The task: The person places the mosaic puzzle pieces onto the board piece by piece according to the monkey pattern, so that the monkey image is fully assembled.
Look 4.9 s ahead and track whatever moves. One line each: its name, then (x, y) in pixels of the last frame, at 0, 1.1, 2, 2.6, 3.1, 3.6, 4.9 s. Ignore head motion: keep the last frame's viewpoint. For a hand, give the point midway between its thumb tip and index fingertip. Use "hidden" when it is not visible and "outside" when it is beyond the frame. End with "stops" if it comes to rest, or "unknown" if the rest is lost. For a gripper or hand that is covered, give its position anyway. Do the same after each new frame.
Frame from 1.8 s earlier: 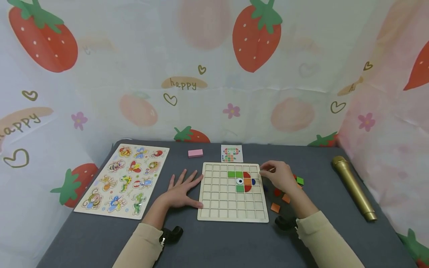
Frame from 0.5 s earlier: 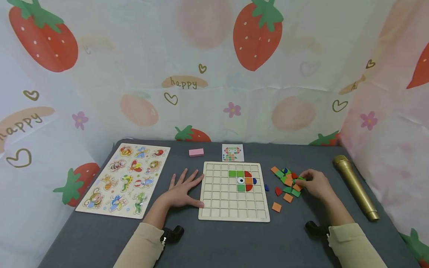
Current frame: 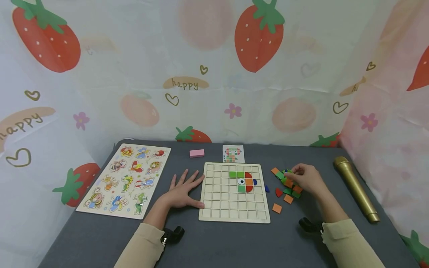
light green square tile: (290, 172) (258, 168) (230, 170) (224, 174) stops
right hand: (280, 172) (252, 166) (228, 165) (221, 168) (223, 166) (241, 164) (286, 174)

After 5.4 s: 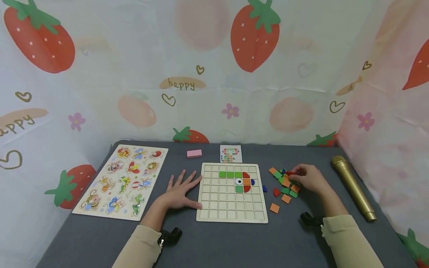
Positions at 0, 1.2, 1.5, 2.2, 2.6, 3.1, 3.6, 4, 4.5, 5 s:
red quarter-circle tile: (290, 173) (244, 168) (236, 168) (216, 170) (214, 173) stops
right hand: (282, 173) (241, 163) (233, 164) (215, 165) (212, 168) (211, 168) (220, 169) (235, 170) (261, 172) (275, 176)

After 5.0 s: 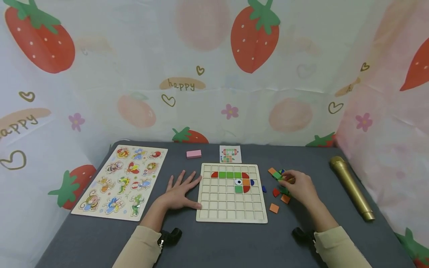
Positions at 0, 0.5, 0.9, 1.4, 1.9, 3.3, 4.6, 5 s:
orange square tile: (286, 180) (286, 179) (285, 178) (276, 175) (259, 173) (218, 178) (214, 181) (214, 181)
right hand: (274, 176) (277, 180) (276, 178) (269, 174) (253, 170) (217, 174) (221, 175) (238, 176)

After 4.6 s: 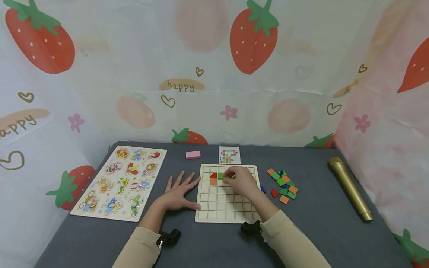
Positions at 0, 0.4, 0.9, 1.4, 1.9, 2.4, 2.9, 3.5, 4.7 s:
blue semicircle tile: (263, 190) (263, 190) (263, 190) (263, 190) (263, 189) (258, 183) (246, 178) (228, 177) (207, 182)
right hand: (220, 176) (237, 177) (256, 180) (257, 184) (257, 186) (252, 181) (240, 176) (224, 173) (203, 177)

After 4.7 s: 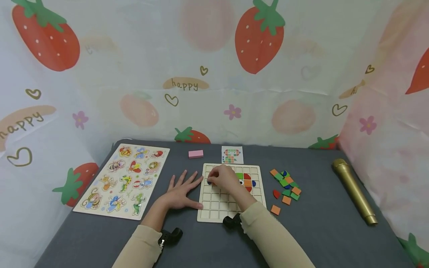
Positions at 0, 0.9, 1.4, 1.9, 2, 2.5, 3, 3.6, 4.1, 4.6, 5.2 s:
dark green square tile: (278, 176) (278, 176) (278, 176) (279, 176) (279, 176) (276, 179) (277, 186) (266, 186) stops
round white eye tile: hidden hidden hidden hidden hidden hidden (274, 182) (273, 186) (273, 183) (260, 177) (238, 177)
right hand: (206, 176) (216, 175) (237, 174) (263, 171) (268, 173) (269, 176) (271, 180) (266, 181) (266, 180) (252, 175) (231, 173)

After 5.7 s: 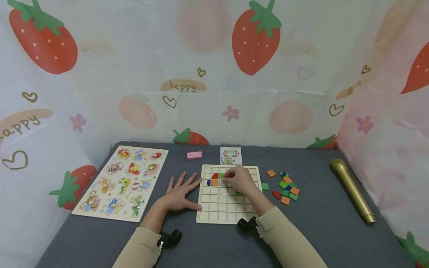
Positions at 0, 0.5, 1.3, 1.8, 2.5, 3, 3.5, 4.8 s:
light green square tile: (283, 185) (283, 185) (283, 185) (283, 184) (283, 184) (282, 184) (267, 180) (223, 189)
right hand: (219, 177) (220, 176) (238, 178) (257, 182) (274, 181) (275, 182) (263, 175) (221, 182)

